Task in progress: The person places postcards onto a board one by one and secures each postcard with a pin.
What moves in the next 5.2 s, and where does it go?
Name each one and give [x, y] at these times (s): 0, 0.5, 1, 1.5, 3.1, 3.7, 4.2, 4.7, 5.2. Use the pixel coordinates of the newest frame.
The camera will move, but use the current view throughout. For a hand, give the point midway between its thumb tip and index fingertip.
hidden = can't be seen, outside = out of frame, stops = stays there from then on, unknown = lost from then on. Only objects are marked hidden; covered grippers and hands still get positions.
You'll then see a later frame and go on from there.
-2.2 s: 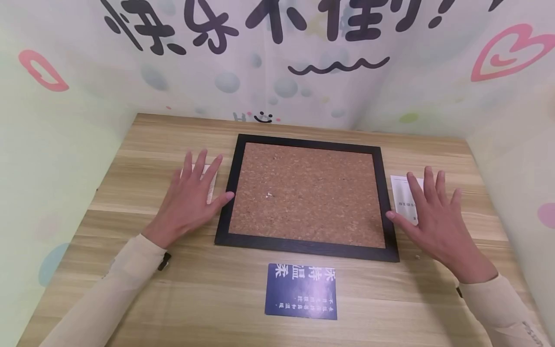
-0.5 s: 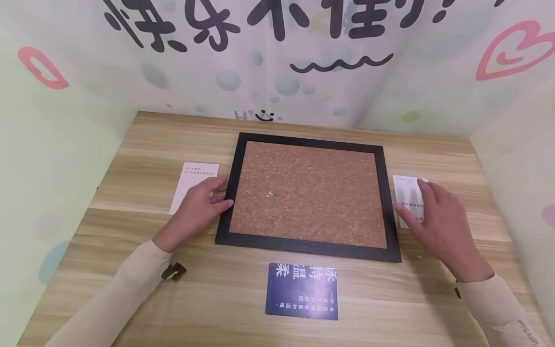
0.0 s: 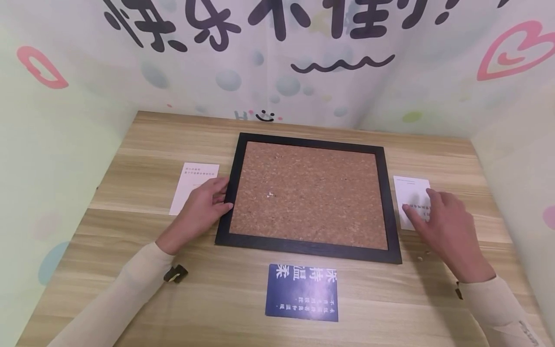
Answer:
white postcard with dark text: [415, 202] [415, 202] [415, 202] [416, 202] [420, 196] [422, 187] [406, 186] [392, 185] [384, 182]
right hand: [416, 199] [421, 214] [420, 227] [423, 224] [441, 208] [441, 202] [427, 201] [415, 198] [407, 195]

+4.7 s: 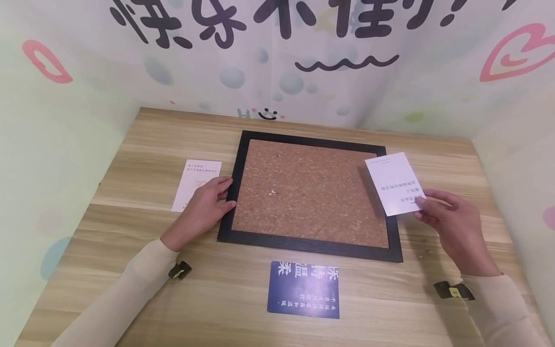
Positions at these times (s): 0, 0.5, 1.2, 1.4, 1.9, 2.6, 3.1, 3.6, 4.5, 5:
white postcard with dark text: [395, 184] [386, 181] [375, 180] [371, 181] [359, 182] [346, 185] [339, 187] [332, 191] [313, 199] [308, 201]
right hand: [417, 197] [409, 194] [398, 192] [395, 191] [383, 191] [370, 191] [363, 192] [357, 195] [339, 199] [332, 197]

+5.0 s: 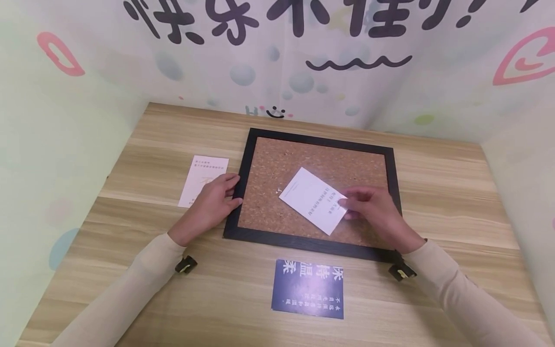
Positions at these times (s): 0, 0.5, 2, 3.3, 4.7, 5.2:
white postcard with dark text: [315, 200] [311, 200] [291, 204] [282, 206] stops
right hand: [339, 198] [334, 196] [313, 195] [301, 193] [301, 195] [307, 196]

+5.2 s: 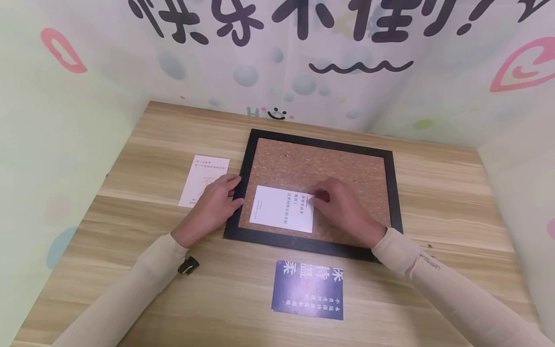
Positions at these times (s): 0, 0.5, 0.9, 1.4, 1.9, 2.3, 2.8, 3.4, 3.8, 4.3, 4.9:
right hand: [308, 197] [314, 200] [327, 199] [342, 200] [357, 201] [363, 203] [373, 205] [384, 206] [394, 207] [408, 213] [418, 222]

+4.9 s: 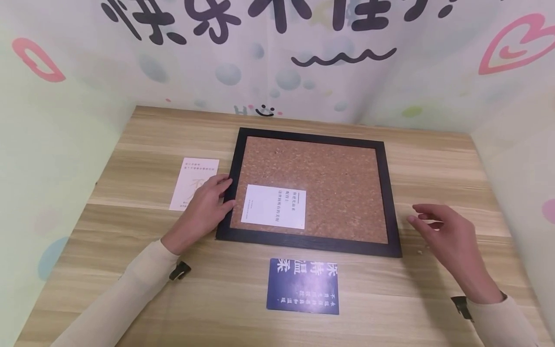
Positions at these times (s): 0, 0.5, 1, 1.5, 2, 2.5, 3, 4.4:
small metal pin: [420, 252] [420, 252] [420, 252] [420, 252] [420, 252] [419, 251] [418, 250] [417, 238]
right hand: [411, 213] [417, 224] [418, 235] [420, 243] [419, 250] [418, 252] [417, 253] [417, 241]

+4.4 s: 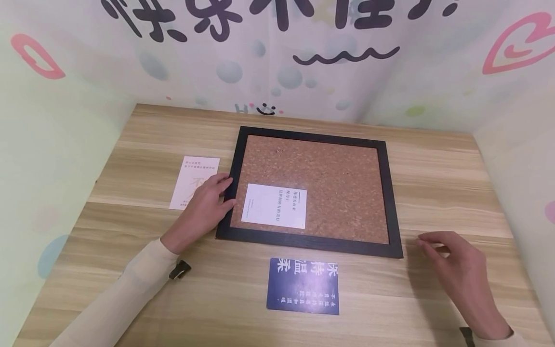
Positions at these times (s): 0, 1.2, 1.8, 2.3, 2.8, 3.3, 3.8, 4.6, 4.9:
small metal pin: [418, 239] [388, 223] [379, 220] [371, 219] [365, 218] [359, 216] [350, 213] [337, 210] [332, 207]
left hand: [232, 189] [232, 189] [232, 190] [232, 191] [235, 193] [245, 199] [249, 206] stops
right hand: [418, 242] [388, 225] [378, 223] [369, 221] [365, 220] [359, 219] [350, 216] [337, 211] [333, 210]

